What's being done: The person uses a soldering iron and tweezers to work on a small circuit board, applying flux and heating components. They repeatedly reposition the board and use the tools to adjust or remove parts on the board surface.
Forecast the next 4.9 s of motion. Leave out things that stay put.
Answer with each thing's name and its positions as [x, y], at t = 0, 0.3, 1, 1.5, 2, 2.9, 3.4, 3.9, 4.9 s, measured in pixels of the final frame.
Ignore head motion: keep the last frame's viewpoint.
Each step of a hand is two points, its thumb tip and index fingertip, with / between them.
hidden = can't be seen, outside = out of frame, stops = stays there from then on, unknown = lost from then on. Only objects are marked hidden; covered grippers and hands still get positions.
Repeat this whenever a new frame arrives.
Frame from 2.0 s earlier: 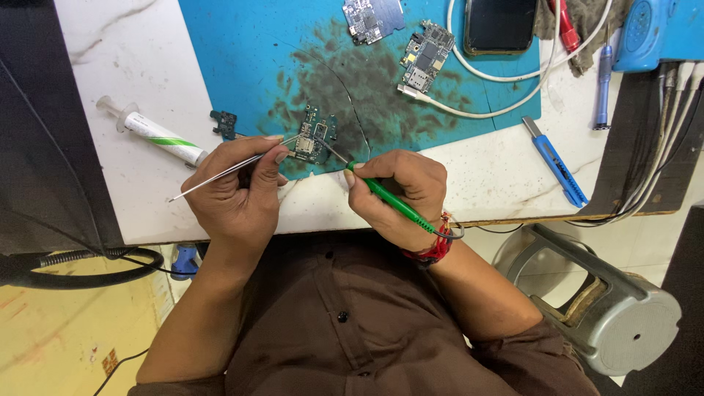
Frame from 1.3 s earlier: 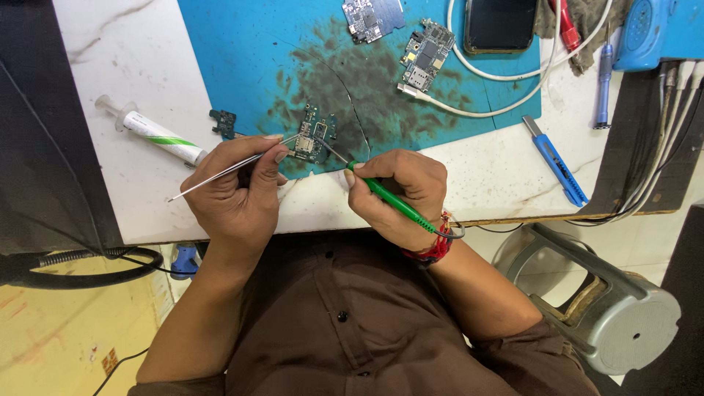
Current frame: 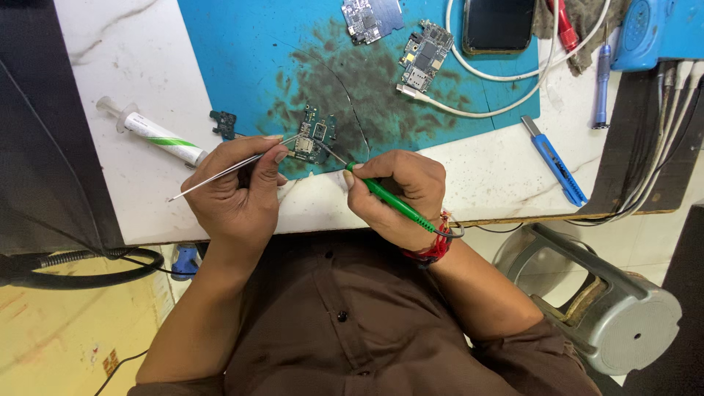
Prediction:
green soldering iron: [380, 191] [378, 191] [378, 158] [343, 138] [370, 144] [382, 198] stops
metal tweezers: [233, 168] [233, 168] [225, 166] [208, 163] [226, 172] [239, 174] stops
green L-shaped circuit board: [308, 139] [308, 139] [308, 139] [302, 140] [299, 153] [305, 155] stops
left hand: [282, 148]/[275, 139] [282, 149]/[275, 140] [276, 149]/[268, 138] [259, 146]/[246, 133] [277, 158]/[268, 147] [291, 156]/[283, 150] stops
right hand: [352, 176]/[362, 174] [352, 176]/[363, 175] [350, 159]/[350, 139] [307, 165]/[313, 122] [354, 164]/[367, 122] [360, 185]/[373, 185] stops

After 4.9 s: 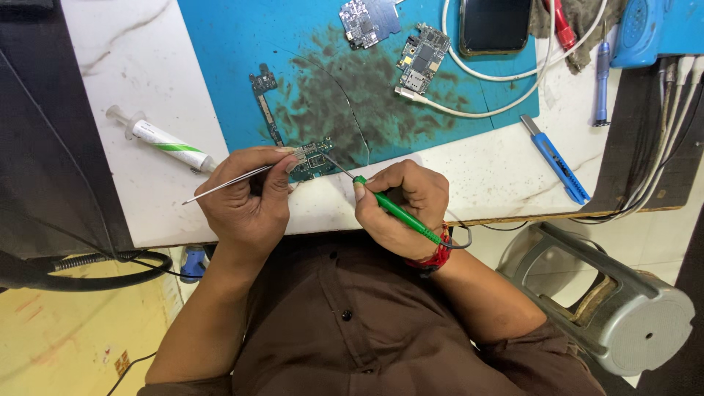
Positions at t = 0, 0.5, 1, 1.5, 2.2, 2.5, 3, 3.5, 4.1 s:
green soldering iron: [384, 200] [382, 197] [382, 200] [380, 199] [374, 201] [372, 204] [372, 205] [367, 205] [364, 208]

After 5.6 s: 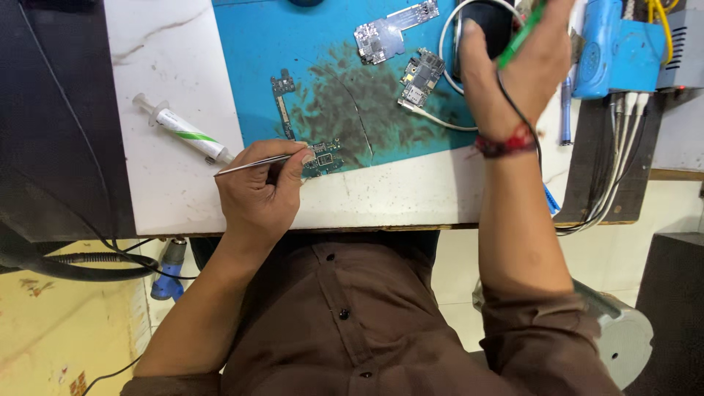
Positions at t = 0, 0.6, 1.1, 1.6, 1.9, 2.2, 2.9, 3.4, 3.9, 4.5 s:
green soldering iron: [526, 29] [553, 28] outside outside outside outside stops
metal tweezers: [265, 162] [253, 171] [308, 151] [325, 141] [299, 168] [398, 200] [434, 193] [430, 193] [420, 236] [315, 195]
green L-shaped circuit board: [315, 155] [315, 155] [318, 152] [319, 133] [318, 126] [328, 127] stops
left hand: [308, 151]/[299, 148] [298, 158]/[294, 154] [336, 171]/[290, 171] [333, 162]/[300, 159] [319, 168]/[293, 174] [367, 216]/[352, 208] [237, 134]/[215, 124] [42, 234]/outside [16, 206]/outside [320, 302]/[305, 295]
right hand: [476, 33]/outside [518, 17]/outside outside outside outside [404, 199]/[404, 192] [399, 163]/[404, 146] [409, 173]/[403, 154] [384, 208]/[382, 196] [292, 184]/[283, 170]

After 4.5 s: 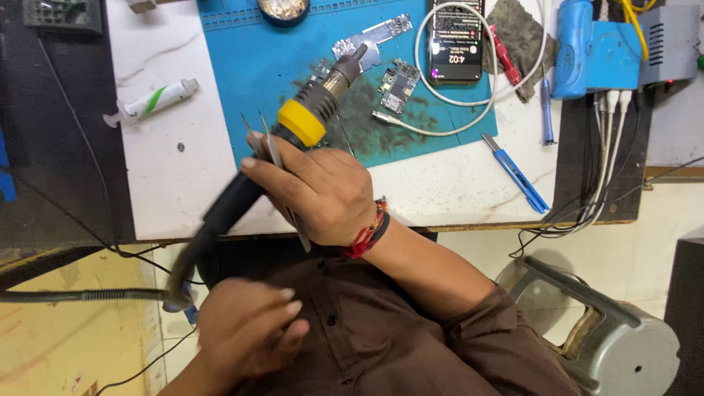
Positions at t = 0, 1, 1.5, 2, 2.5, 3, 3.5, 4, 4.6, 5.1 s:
metal tweezers: [282, 181] [345, 165] [380, 165] [372, 162] stops
black and yellow hot air gun: [279, 145] [158, 155] [230, 55] [210, 62] [215, 58] stops
left hand: [295, 290]/[280, 281] [186, 108]/[178, 122] outside/[234, 32] [213, 10]/[211, 42] [232, 10]/[230, 46] [236, 13]/[232, 49] stops
right hand: [262, 174]/[248, 156] [323, 165]/[333, 134] [366, 154]/[374, 137] [356, 161]/[361, 145] [356, 163]/[359, 151] stops

